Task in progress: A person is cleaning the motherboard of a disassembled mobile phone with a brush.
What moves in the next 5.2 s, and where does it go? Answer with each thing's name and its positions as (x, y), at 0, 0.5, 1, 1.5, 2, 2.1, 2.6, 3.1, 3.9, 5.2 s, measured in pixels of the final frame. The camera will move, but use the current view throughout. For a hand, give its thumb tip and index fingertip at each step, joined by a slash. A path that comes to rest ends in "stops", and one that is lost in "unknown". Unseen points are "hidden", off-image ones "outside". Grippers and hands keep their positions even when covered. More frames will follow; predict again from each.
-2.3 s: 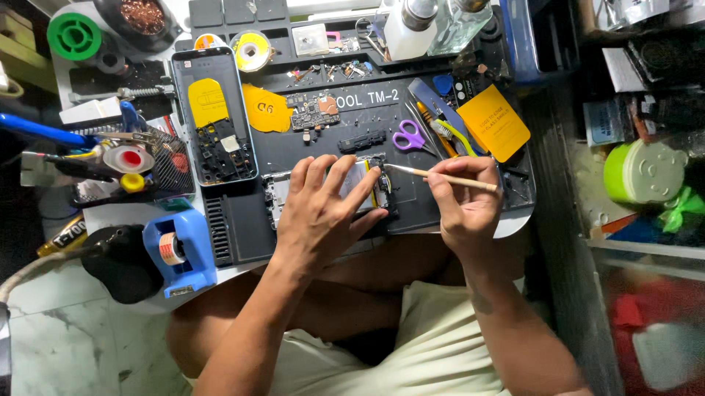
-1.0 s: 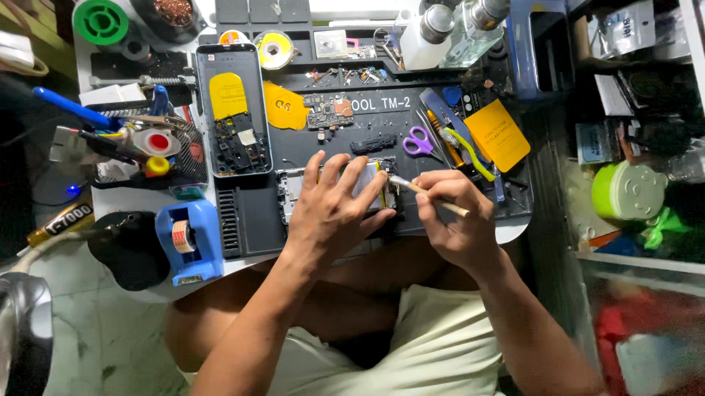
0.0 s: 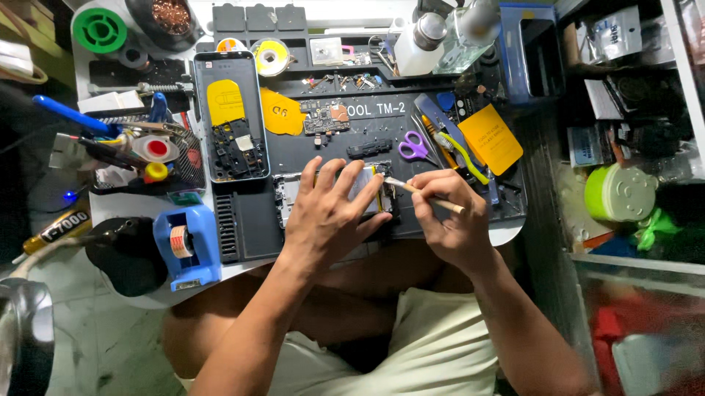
small wooden-handled brush: (424, 194) (439, 186) (431, 191) (422, 195) (422, 194) (422, 192) stops
right hand: (414, 191)/(422, 198) (431, 189)/(462, 169) (423, 192)/(442, 182) (412, 195)/(426, 197) (413, 193)/(426, 198) (412, 192)/(427, 196) (418, 192)/(430, 195) (420, 192)/(435, 196) (421, 191)/(433, 196) (417, 186)/(427, 191)

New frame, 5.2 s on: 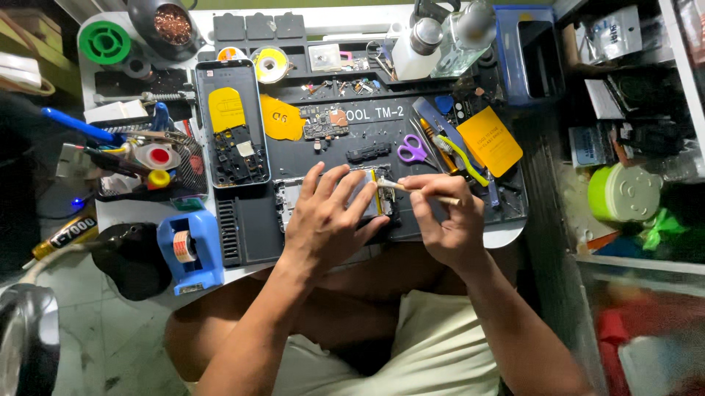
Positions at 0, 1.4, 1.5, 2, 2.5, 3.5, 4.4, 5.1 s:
small wooden-handled brush: (419, 192) (419, 185) (415, 190) (415, 189) (420, 182) (431, 176) (417, 184) (417, 190)
right hand: (412, 189)/(422, 195) (415, 186)/(422, 190) (407, 189)/(415, 195) (405, 189)/(415, 193) (415, 181)/(422, 185) (427, 166)/(438, 175) (412, 185)/(422, 185) (411, 190)/(420, 191)

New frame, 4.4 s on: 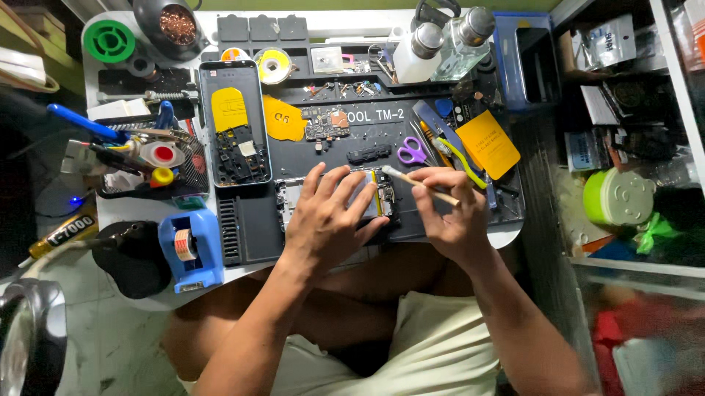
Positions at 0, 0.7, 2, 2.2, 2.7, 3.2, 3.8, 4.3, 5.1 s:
small wooden-handled brush: (421, 186) (421, 192) (418, 209) (419, 205) (417, 209) (420, 205) (431, 190) (426, 193) (430, 188)
right hand: (415, 187)/(426, 187) (414, 192)/(423, 193) (410, 206)/(420, 212) (410, 203)/(419, 209) (407, 204)/(419, 211) (411, 201)/(421, 209) (429, 183)/(443, 187) (422, 184)/(434, 190) (426, 176)/(434, 184)

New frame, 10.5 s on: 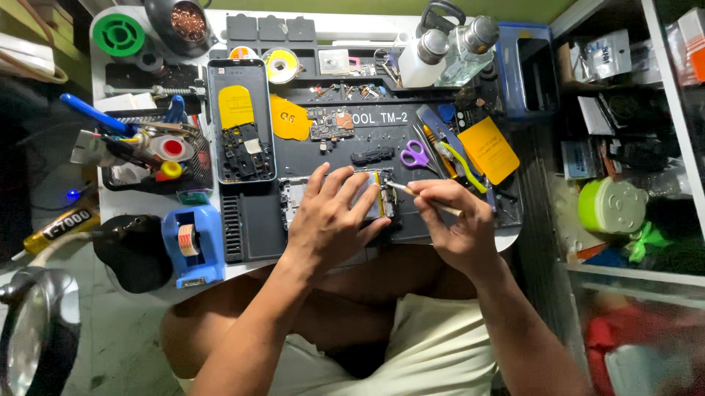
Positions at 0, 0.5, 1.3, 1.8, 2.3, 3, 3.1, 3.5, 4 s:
small wooden-handled brush: (425, 199) (423, 200) (431, 189) (430, 189) (423, 189) (420, 186) (419, 184) (421, 188) (418, 190)
right hand: (414, 197)/(419, 200) (411, 199)/(415, 200) (426, 184)/(433, 186) (424, 182)/(432, 184) (419, 184)/(424, 189) (413, 176)/(419, 186) (414, 176)/(419, 186) (416, 177)/(421, 187) (409, 181)/(417, 192)

